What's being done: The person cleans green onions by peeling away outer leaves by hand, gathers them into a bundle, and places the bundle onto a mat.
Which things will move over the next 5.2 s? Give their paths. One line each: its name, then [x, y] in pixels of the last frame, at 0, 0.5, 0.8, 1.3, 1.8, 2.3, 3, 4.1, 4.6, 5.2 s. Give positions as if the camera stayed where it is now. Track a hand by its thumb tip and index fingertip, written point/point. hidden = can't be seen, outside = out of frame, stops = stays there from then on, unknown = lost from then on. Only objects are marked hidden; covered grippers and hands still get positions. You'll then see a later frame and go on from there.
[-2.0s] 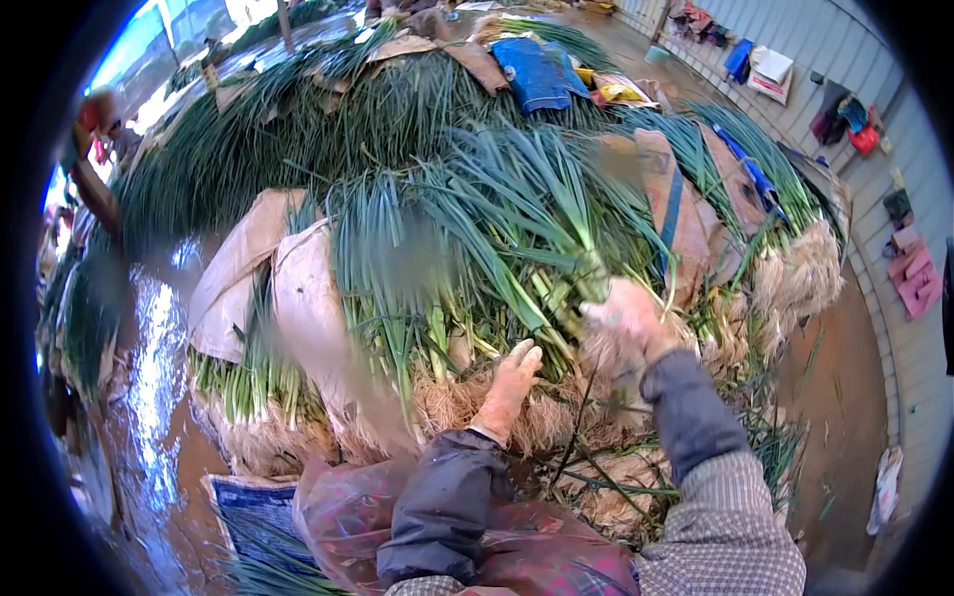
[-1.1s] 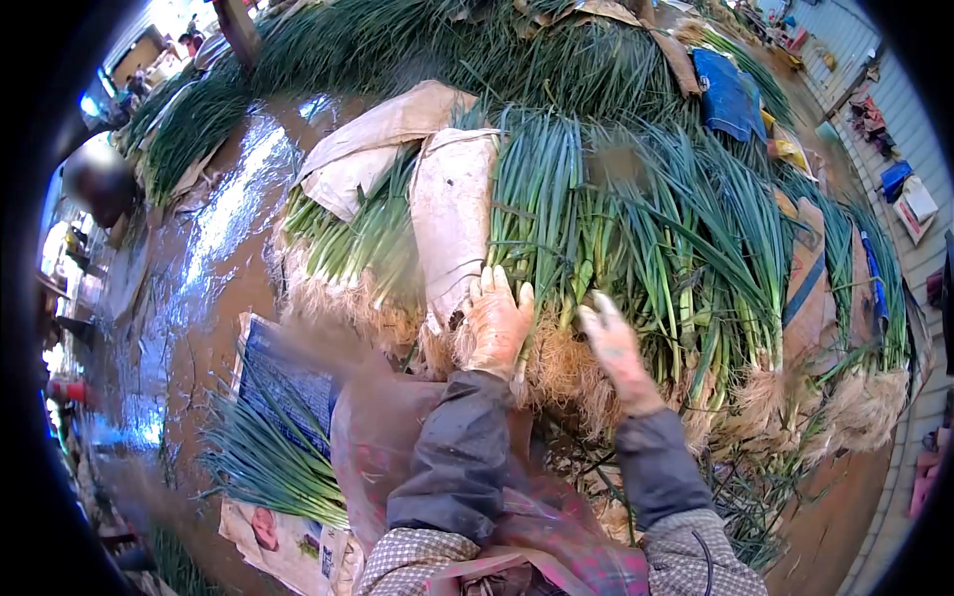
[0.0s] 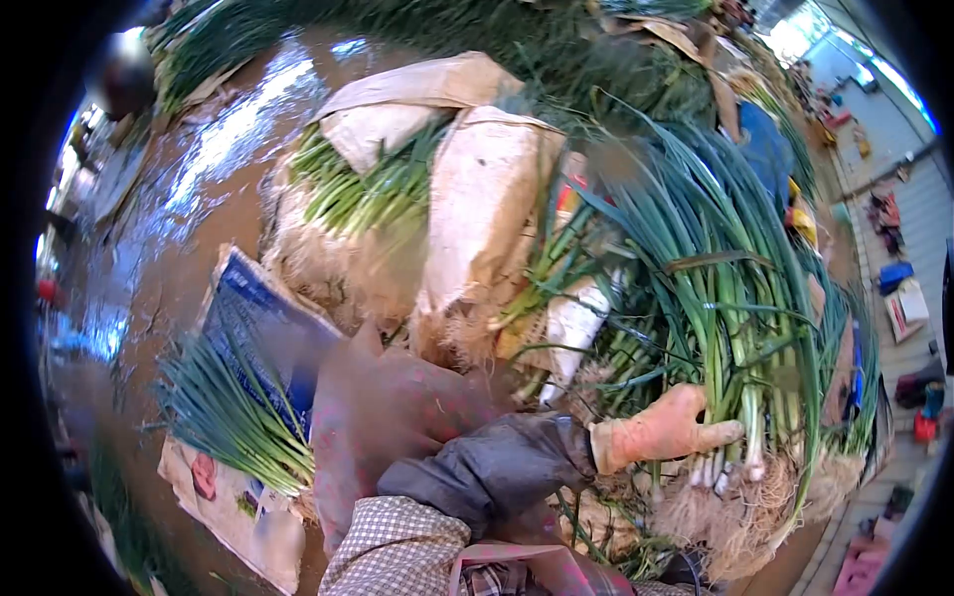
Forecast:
large bunch of unpeeled green onions: [730, 320] [684, 332] [691, 331] [710, 334] [717, 340] stops
bundle of peeled green onions: hidden hidden [637, 358] [634, 388] [616, 393] [612, 388] [620, 390] [623, 399] [603, 400] [597, 390]
thin green onion stalk: hidden hidden hidden hidden hidden hidden hidden [641, 417] [617, 406] [619, 405]
left hand: [728, 424]/[721, 410] [642, 414]/[652, 417] [622, 446]/[631, 437] [591, 481]/[609, 472] [574, 477]/[589, 463] [576, 478]/[586, 458] [585, 483]/[590, 464] [582, 490]/[590, 492] [579, 500]/[588, 507] [580, 494]/[588, 491]
right hand: [754, 392]/[746, 378] [776, 407]/[783, 402] [661, 436]/[669, 401] [735, 403]/[749, 374] [625, 406]/[624, 422] [655, 463]/[634, 474] [601, 403]/[614, 395] [748, 557]/[747, 543] [591, 484]/[585, 475] [573, 482]/[565, 475]

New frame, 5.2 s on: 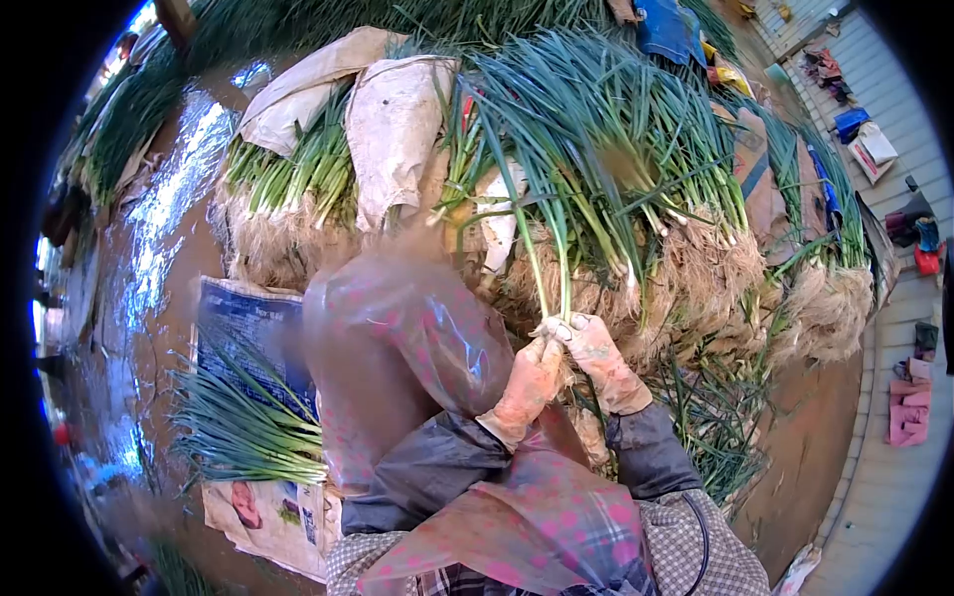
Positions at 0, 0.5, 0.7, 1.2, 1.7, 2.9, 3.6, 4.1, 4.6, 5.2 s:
bundle of peeled green onions: [534, 231] [529, 242] [531, 242] [524, 241] [537, 243] [523, 229] [494, 215] [517, 225] [533, 241] [533, 242]
thin green onion stalk: [562, 238] [626, 290] [696, 382] hidden hidden hidden hidden hidden hidden hidden
left hand: [562, 344]/[570, 340] [566, 305]/[578, 310] [567, 302]/[584, 304] [571, 314]/[587, 322] [579, 317]/[587, 330] [557, 323]/[570, 342] [532, 303]/[546, 327] [569, 331]/[576, 320] [571, 338]/[580, 331] [571, 341]/[574, 324]
right hand: [547, 329]/[540, 329] [642, 357]/[642, 369] [678, 467]/[685, 470] [578, 335]/[566, 336] [629, 391]/[630, 387] [530, 218]/[541, 209] [796, 373]/[778, 369] [616, 327]/[612, 331] [580, 283]/[583, 270] [621, 335]/[613, 324]

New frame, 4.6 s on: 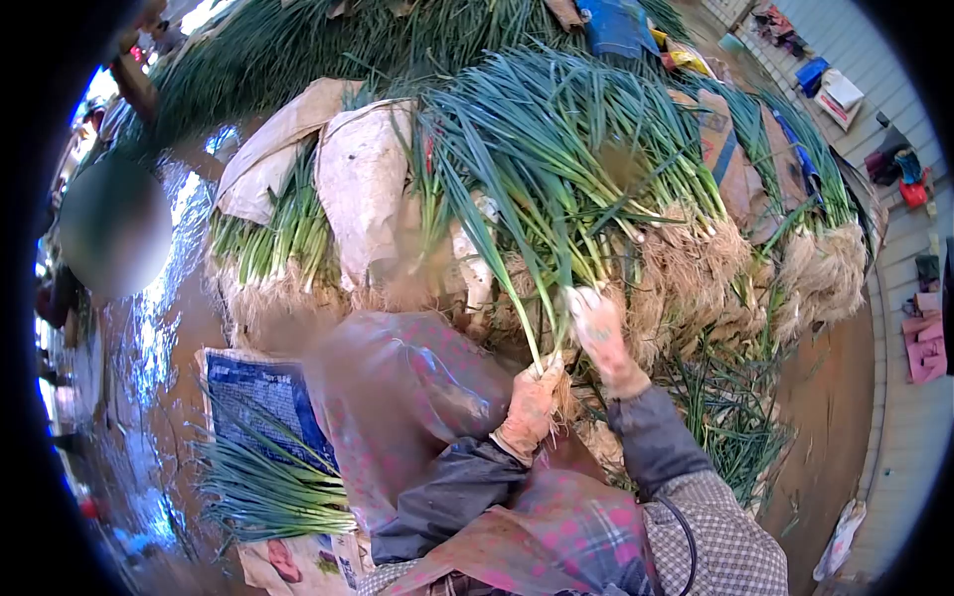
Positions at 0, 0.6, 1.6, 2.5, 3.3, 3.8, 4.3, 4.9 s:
bundle of peeled green onions: [510, 276] [511, 276] [521, 264] [478, 279] [489, 281] stops
left hand: [563, 363]/[571, 354] [564, 365]/[564, 348] [566, 356]/[555, 330] [554, 365]/[560, 373] [557, 358]/[572, 355] [560, 359]/[581, 360] [564, 357]/[575, 341] [539, 345]/[541, 332]
right hand: [564, 307]/[565, 294] [605, 358]/[598, 346] [661, 475]/[678, 473] [586, 320]/[584, 317] [539, 281]/[539, 285] [635, 381]/[654, 348] [578, 257]/[583, 262] [592, 334]/[591, 336]

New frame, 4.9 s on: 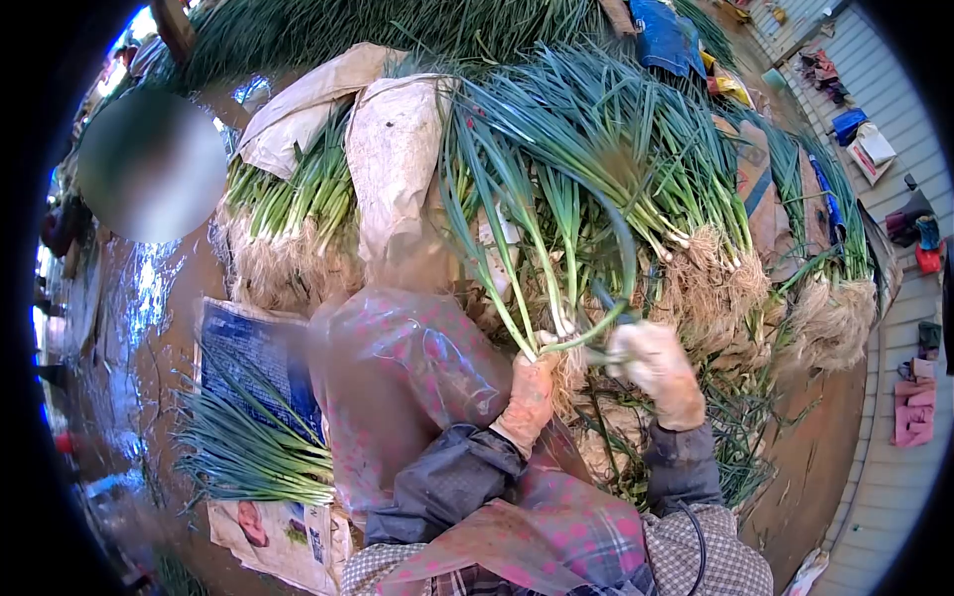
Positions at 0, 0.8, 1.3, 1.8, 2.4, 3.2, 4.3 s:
bundle of peeled green onions: [519, 268] [518, 275] [527, 276] [526, 272] [537, 274] [504, 275] [528, 288]
left hand: [555, 347]/[559, 335] [553, 350]/[567, 346] [557, 363]/[562, 359] [567, 359]/[580, 359] [573, 385]/[590, 382] [551, 372]/[550, 360] [572, 384]/[573, 354]
right hand: [617, 346]/[615, 348] [555, 292]/[545, 292] [575, 390]/[587, 394] [602, 382]/[593, 364] [552, 333]/[542, 334] [591, 318]/[616, 303] [580, 385]/[586, 343]

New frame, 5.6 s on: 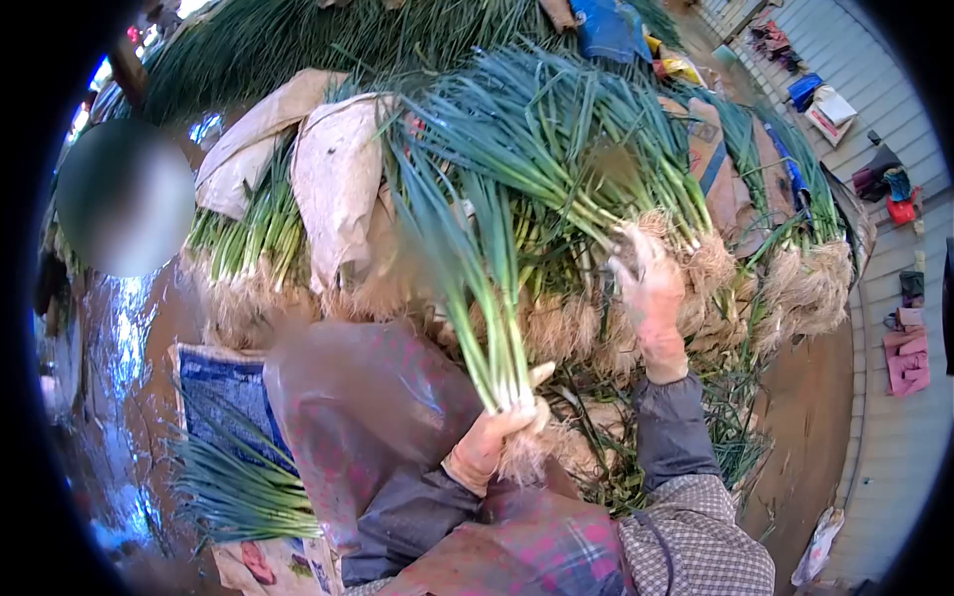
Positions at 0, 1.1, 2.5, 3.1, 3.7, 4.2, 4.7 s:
bundle of peeled green onions: [484, 305] [461, 290] [475, 287] [463, 291] stops
left hand: [535, 408]/[548, 373] [519, 380]/[519, 366] [548, 397]/[543, 383] [530, 389]/[522, 383] [532, 391]/[526, 389] [529, 391]/[521, 386] [515, 376]/[518, 367]
right hand: [609, 267]/[628, 232] [537, 273]/[528, 285] [509, 335]/[519, 328] [523, 356]/[539, 368] [509, 246]/[508, 253] [555, 331]/[555, 321] [665, 452]/[666, 448]

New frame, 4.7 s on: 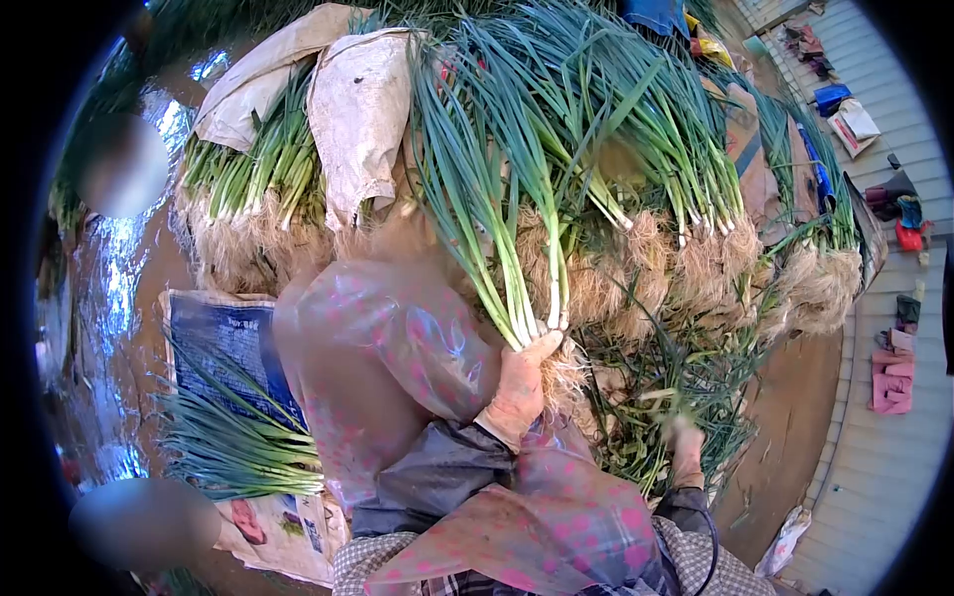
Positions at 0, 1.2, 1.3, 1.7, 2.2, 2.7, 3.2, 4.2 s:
left hand: [555, 336]/[557, 326] [550, 335]/[557, 325] [551, 336]/[557, 326] [547, 330]/[557, 318] [552, 336]/[559, 330] [569, 341]/[578, 336] [566, 345]/[570, 333] [556, 344]/[567, 332]
right hand: [673, 425]/[673, 420] [556, 352]/[561, 346] [557, 365]/[563, 361] [561, 350]/[558, 321] [626, 385]/[631, 366] [557, 273]/[563, 282] [592, 315]/[593, 319] [585, 335]/[585, 342]

